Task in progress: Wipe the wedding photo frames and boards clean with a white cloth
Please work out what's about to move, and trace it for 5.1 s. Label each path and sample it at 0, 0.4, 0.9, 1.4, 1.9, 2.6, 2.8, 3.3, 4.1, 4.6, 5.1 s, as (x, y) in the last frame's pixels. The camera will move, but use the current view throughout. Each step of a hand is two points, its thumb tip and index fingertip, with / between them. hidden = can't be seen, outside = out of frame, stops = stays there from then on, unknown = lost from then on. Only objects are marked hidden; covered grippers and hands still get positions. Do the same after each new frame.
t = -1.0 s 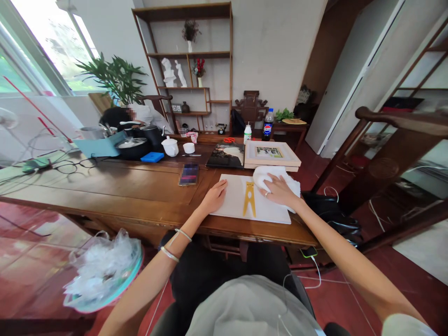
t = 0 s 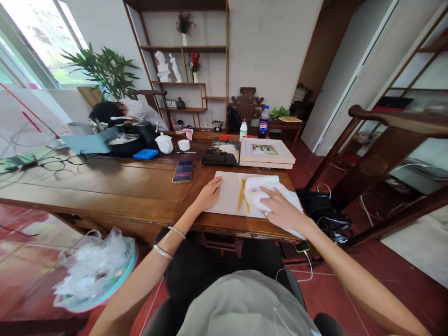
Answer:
white cloth: (272, 198) (276, 193) (273, 208) (265, 182) (248, 201) (243, 203) (247, 189) (241, 204) (253, 178) (275, 207) (268, 179)
right hand: (264, 211)/(258, 206) (269, 201)/(267, 202) (267, 226)/(263, 226) (247, 185)/(245, 182) (244, 219)/(236, 216) (235, 231)/(229, 225) (238, 200)/(233, 194) (229, 227)/(227, 221) (248, 182)/(246, 178) (282, 226)/(275, 228) (256, 187)/(256, 182)

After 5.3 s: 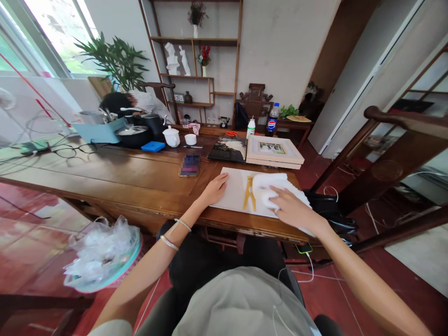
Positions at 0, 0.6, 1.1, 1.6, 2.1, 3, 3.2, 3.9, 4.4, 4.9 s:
white cloth: (280, 195) (278, 178) (285, 210) (277, 181) (278, 198) (262, 195) (262, 180) (257, 183) (247, 203) (256, 179)
right hand: (275, 208)/(267, 205) (267, 180)/(266, 177) (285, 222)/(284, 227) (266, 185)/(263, 185) (278, 204)/(278, 209) (250, 203)/(245, 200) (246, 185)/(244, 181) (243, 187)/(239, 185) (237, 226)/(230, 218) (240, 185)/(239, 184)

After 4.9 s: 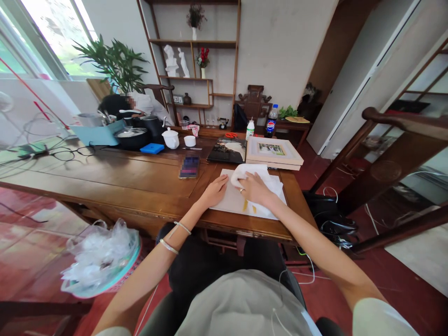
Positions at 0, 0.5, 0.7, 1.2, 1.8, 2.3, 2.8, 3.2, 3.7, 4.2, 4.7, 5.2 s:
white cloth: (256, 181) (252, 204) (253, 182) (249, 176) (282, 205) (275, 180) (282, 206) (275, 179) (284, 215) (270, 181) (265, 205) (253, 177)
right hand: (241, 187)/(239, 186) (240, 209)/(238, 208) (238, 177)/(240, 181) (236, 170)/(239, 174) (273, 218)/(281, 220) (266, 181)/(265, 180) (276, 214)/(277, 215) (261, 181)/(262, 181) (283, 227)/(270, 227) (256, 181)/(255, 181) (257, 214)/(248, 211) (237, 170)/(240, 173)

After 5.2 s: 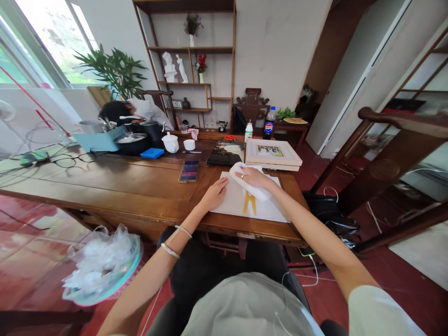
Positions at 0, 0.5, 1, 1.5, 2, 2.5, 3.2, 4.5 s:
white cloth: (252, 179) (268, 181) (234, 176) (252, 180) (253, 196) (248, 198) (275, 189) (281, 199)
right hand: (236, 172)/(239, 176) (255, 171)/(258, 177) (219, 172)/(223, 173) (244, 194)/(238, 190) (239, 203)/(237, 197) (239, 216)/(230, 211) (265, 199)/(263, 197) (293, 212)/(278, 214)

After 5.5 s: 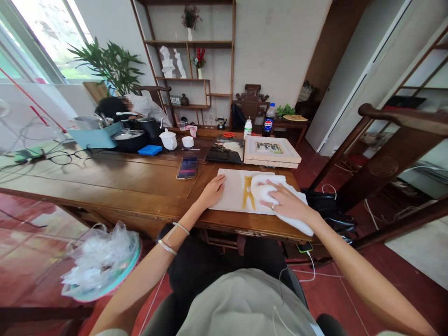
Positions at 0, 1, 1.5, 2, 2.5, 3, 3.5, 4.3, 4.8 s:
white cloth: (279, 196) (270, 184) (265, 202) (247, 190) (252, 179) (255, 191) (238, 173) (276, 191) (239, 186)
left hand: (223, 185)/(228, 178) (223, 184)/(227, 177) (223, 184)/(228, 177) (223, 184)/(229, 178) (223, 184)/(229, 178) (224, 184)/(229, 177) (223, 184)/(229, 177) (222, 184)/(228, 177) (215, 175)/(216, 168)
right hand: (262, 203)/(264, 203) (257, 185)/(254, 184) (259, 208)/(249, 206) (248, 209)/(239, 208) (239, 184)/(237, 184) (241, 190)/(244, 192) (225, 168)/(228, 170) (264, 192)/(269, 197) (235, 198)/(227, 200)

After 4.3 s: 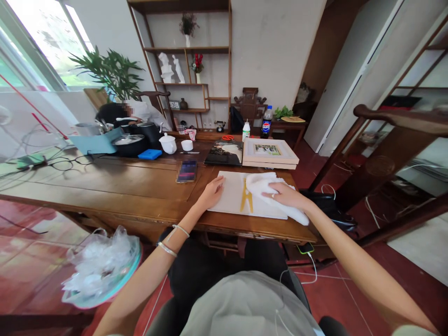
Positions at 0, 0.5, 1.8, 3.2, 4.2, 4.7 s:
white cloth: (274, 192) (238, 188) (273, 197) (275, 215) (276, 201) (275, 198)
white wedding photo board with yellow stand: (247, 194) (246, 193) (245, 192) (243, 170) (206, 200) (212, 203)
left hand: (221, 186)/(228, 179) (214, 177)/(215, 170) (212, 166)/(214, 169) (239, 199)/(233, 185) (190, 216)/(188, 210) (195, 214)/(192, 207)
right hand: (263, 193)/(268, 198) (234, 200)/(226, 202) (265, 216)/(261, 212) (271, 174)/(270, 173) (274, 192)/(263, 187) (224, 168)/(221, 152)

